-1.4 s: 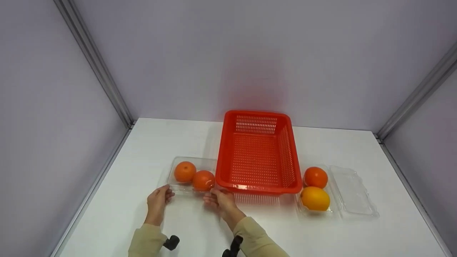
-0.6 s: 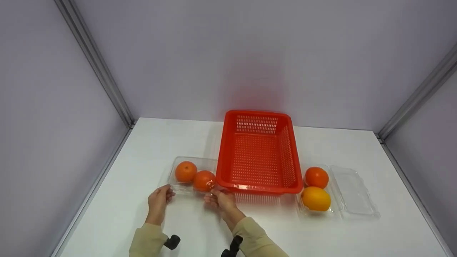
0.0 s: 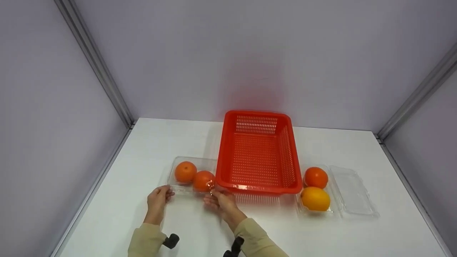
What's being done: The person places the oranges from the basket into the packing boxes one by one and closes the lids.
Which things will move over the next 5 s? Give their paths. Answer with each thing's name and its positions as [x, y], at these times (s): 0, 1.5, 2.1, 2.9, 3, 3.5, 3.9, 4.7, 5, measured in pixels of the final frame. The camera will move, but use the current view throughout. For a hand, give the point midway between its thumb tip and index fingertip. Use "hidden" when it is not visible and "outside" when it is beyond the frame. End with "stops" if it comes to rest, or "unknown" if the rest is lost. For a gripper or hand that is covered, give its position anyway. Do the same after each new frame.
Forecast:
left hand: [172, 185] [171, 184] [166, 186] [173, 187] [177, 188] [196, 191] [207, 195] [219, 197] [224, 198]
right hand: [213, 188] [216, 188] [224, 192] [239, 196] [241, 196] [251, 196] [260, 199] [285, 197] [294, 194]

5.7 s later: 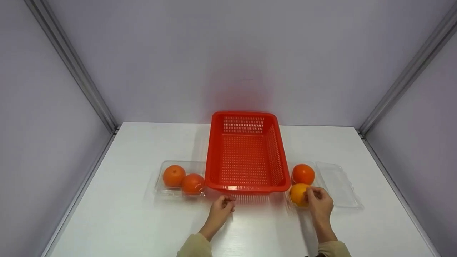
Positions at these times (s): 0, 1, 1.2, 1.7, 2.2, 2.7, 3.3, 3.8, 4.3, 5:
left hand: [235, 199] [273, 208] [282, 210] [292, 202] [292, 198] stops
right hand: [307, 187] [341, 201] [343, 203] [339, 203] [341, 203] [348, 201] [351, 194] [348, 187] [351, 186] [345, 185]

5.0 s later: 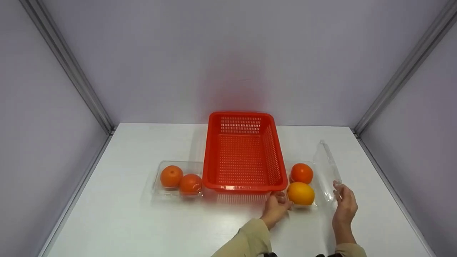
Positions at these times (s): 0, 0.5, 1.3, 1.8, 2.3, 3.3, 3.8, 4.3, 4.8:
right hand: [340, 184] [334, 182] [319, 184] [317, 186] [315, 189] [300, 202] [293, 201] [308, 203] [325, 202]

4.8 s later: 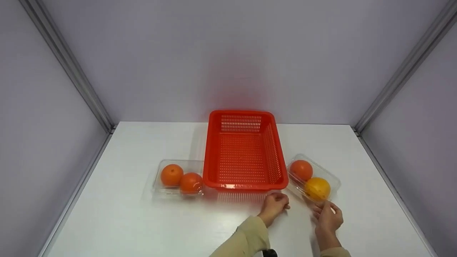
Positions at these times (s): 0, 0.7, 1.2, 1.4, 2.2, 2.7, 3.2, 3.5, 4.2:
right hand: [325, 200] [333, 194] stops

